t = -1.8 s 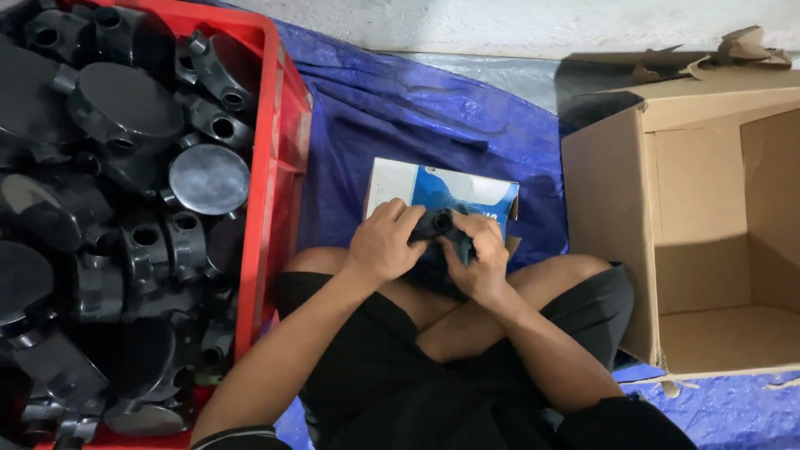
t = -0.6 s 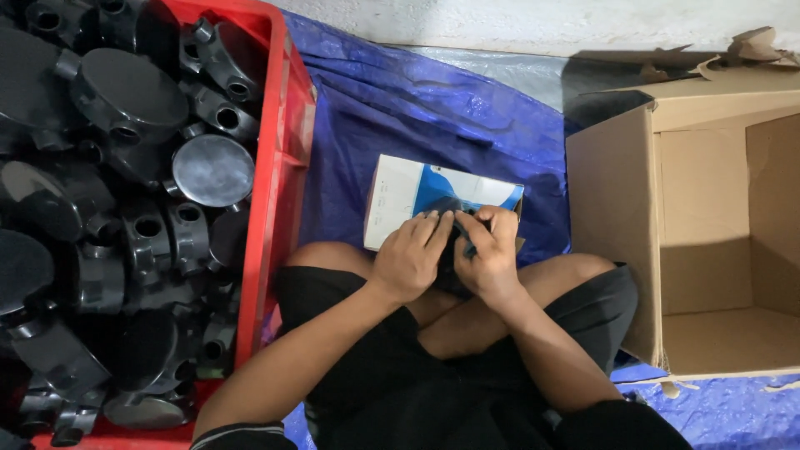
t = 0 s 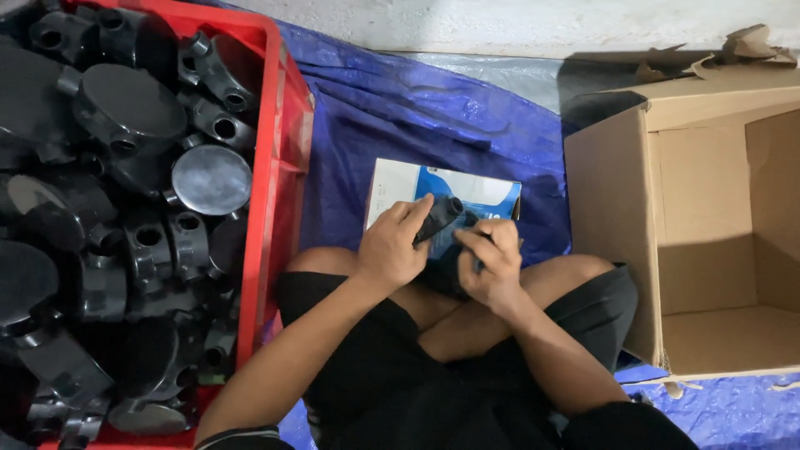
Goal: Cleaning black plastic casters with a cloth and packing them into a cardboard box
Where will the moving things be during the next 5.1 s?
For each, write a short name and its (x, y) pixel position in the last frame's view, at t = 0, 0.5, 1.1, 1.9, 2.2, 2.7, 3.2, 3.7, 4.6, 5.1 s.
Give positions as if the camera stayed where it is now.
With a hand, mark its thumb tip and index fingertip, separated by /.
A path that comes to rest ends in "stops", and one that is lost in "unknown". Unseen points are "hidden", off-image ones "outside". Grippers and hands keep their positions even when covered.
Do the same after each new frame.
black plastic caster: (436, 219) (439, 229) (439, 222) (440, 227) (440, 226) (438, 225) (439, 224) (438, 222) (434, 237) (442, 221)
dark blue-grey cloth: (468, 233) (469, 236) (469, 247) (467, 246) (462, 246) (447, 243) (447, 244) (454, 252) (455, 242) (469, 240)
left hand: (422, 239)/(431, 197) (432, 247)/(445, 206) (427, 240)/(434, 200) (428, 245)/(436, 210) (430, 246)/(438, 212) (433, 247)/(438, 208) (433, 244)/(438, 205) (431, 239)/(433, 201) (418, 249)/(434, 210) (431, 242)/(437, 207)
right hand: (473, 243)/(455, 232) (464, 223)/(459, 213) (465, 242)/(458, 229) (463, 233)/(457, 222) (458, 237)/(454, 224) (445, 243)/(444, 210) (446, 246)/(445, 206) (443, 243)/(442, 227) (425, 256)/(441, 220) (450, 234)/(460, 221)

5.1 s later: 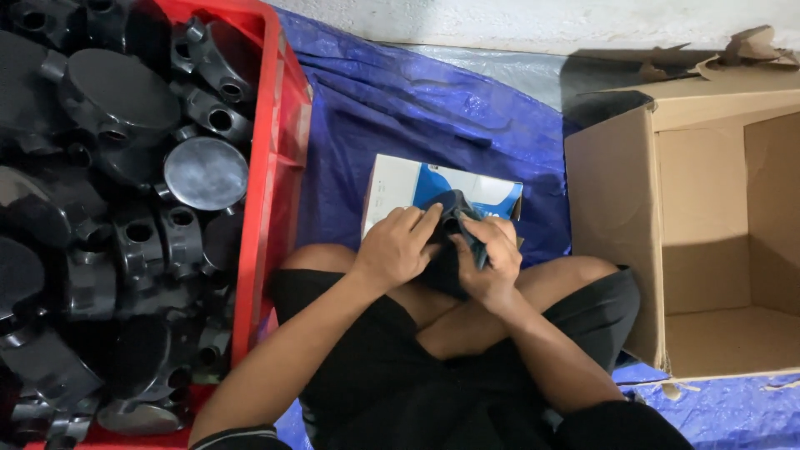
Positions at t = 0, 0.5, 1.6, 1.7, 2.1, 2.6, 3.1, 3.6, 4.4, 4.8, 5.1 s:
dark blue-grey cloth: (472, 240) (479, 231) (461, 231) (461, 232) (463, 234) (472, 230) (472, 226) (470, 223) (458, 226) (464, 225) (470, 230)
right hand: (453, 234)/(464, 221) (439, 251)/(443, 248) (462, 237)/(456, 198) (461, 236)/(458, 197) (461, 241)/(463, 197) (443, 262)/(431, 233) (449, 256)/(435, 224) (448, 261)/(432, 235) (454, 242)/(437, 211) (452, 246)/(427, 226) (467, 239)/(445, 227)

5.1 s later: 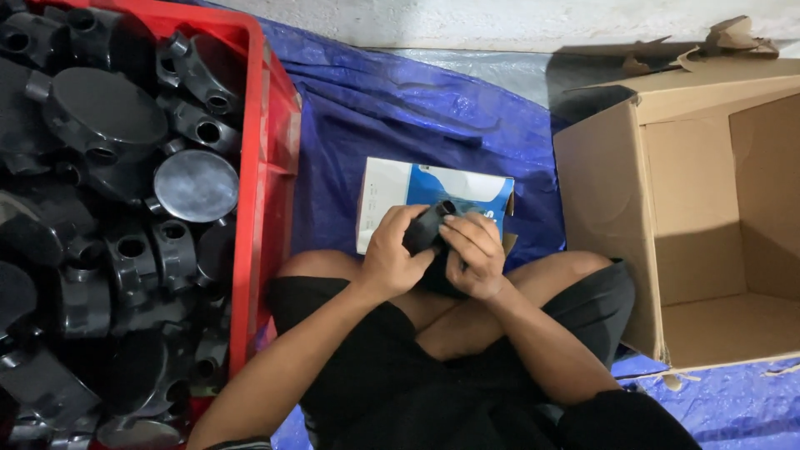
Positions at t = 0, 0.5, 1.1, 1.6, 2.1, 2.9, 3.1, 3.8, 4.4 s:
dark blue-grey cloth: (461, 230) (466, 232) (460, 230) (472, 235) (465, 240) (467, 239) (470, 234) (467, 242) (459, 250)
left hand: (432, 248)/(430, 208) (439, 254)/(432, 211) (429, 255)/(427, 203) (436, 253)/(435, 209) (449, 253)/(437, 204) (425, 238)/(417, 230) (431, 234)/(415, 227) (432, 241)/(432, 211) (426, 241)/(427, 213)
right hand: (459, 239)/(437, 228) (467, 226)/(451, 210) (444, 246)/(436, 244) (464, 225)/(459, 226) (462, 234)/(449, 224) (456, 237)/(450, 224) (456, 233)/(455, 223) (457, 235)/(450, 230) (452, 244)/(446, 238)

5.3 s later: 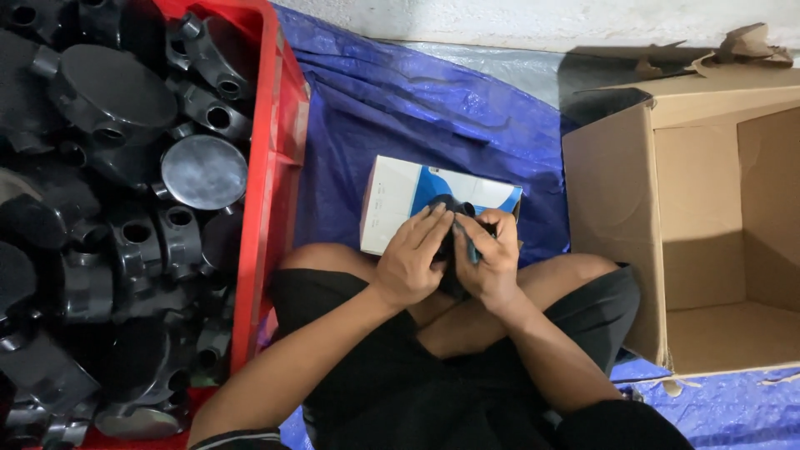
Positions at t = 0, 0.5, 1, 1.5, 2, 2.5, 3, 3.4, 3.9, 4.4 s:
black plastic caster: (445, 222) (441, 223) (438, 223) (439, 221) (437, 215) (435, 216) stops
dark blue-grey cloth: (472, 243) (481, 229) (458, 227) (452, 230) (455, 229) (457, 226) (465, 223) (464, 223) (468, 213) (445, 210)
left hand: (439, 256)/(451, 214) (445, 254)/(460, 227) (438, 246)/(439, 203) (431, 244)/(434, 197) (432, 235)/(430, 194) (431, 235)/(434, 188) (437, 230)/(431, 188) (436, 232)/(432, 188) (436, 227)/(419, 181) (424, 237)/(423, 183)
right hand: (459, 226)/(460, 215) (466, 212)/(476, 208) (456, 229)/(451, 206) (448, 243)/(424, 219) (443, 242)/(435, 222) (451, 225)/(448, 200) (460, 227)/(453, 201) (461, 230)/(452, 202) (466, 217)/(474, 188) (424, 253)/(422, 217)

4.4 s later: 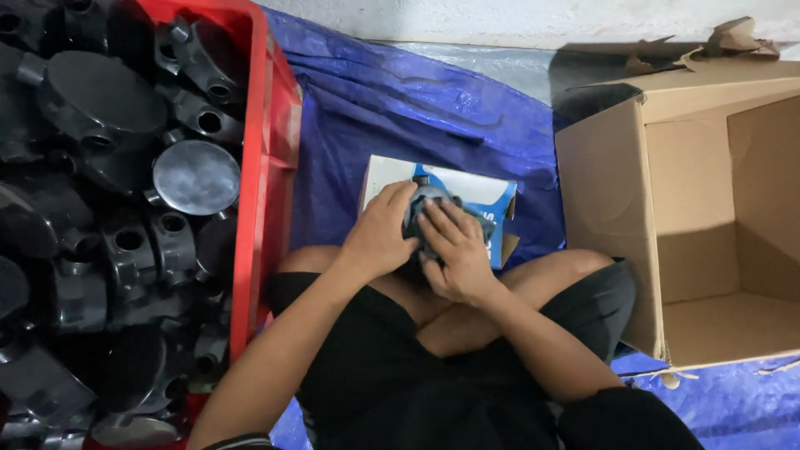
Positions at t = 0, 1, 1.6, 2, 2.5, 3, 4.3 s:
dark blue-grey cloth: (440, 210) (440, 211) (440, 208) (441, 209) (453, 221) (457, 212) (458, 214)
left hand: (420, 238)/(417, 183) (408, 236)/(418, 183) (403, 232)/(421, 184) (402, 229)/(424, 185) (396, 226)/(416, 191) (411, 239)/(411, 178) (413, 245)/(437, 182)
right hand: (420, 253)/(417, 218) (422, 237)/(439, 194) (403, 260)/(412, 211) (406, 256)/(410, 212) (404, 265)/(407, 216) (425, 242)/(428, 201) (422, 241)/(413, 213)

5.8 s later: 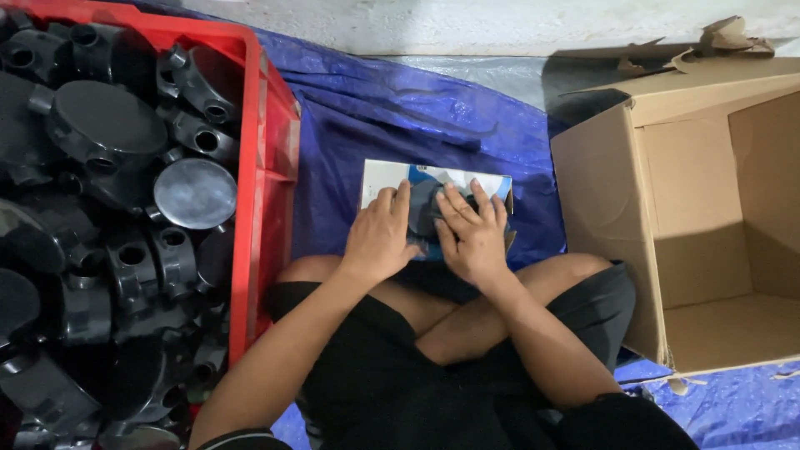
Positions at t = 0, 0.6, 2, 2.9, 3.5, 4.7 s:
right hand: (441, 223)/(438, 195) (426, 233)/(420, 207) (427, 230)/(422, 202) (421, 239)/(414, 213) (439, 223)/(440, 192) (440, 225)/(438, 197)

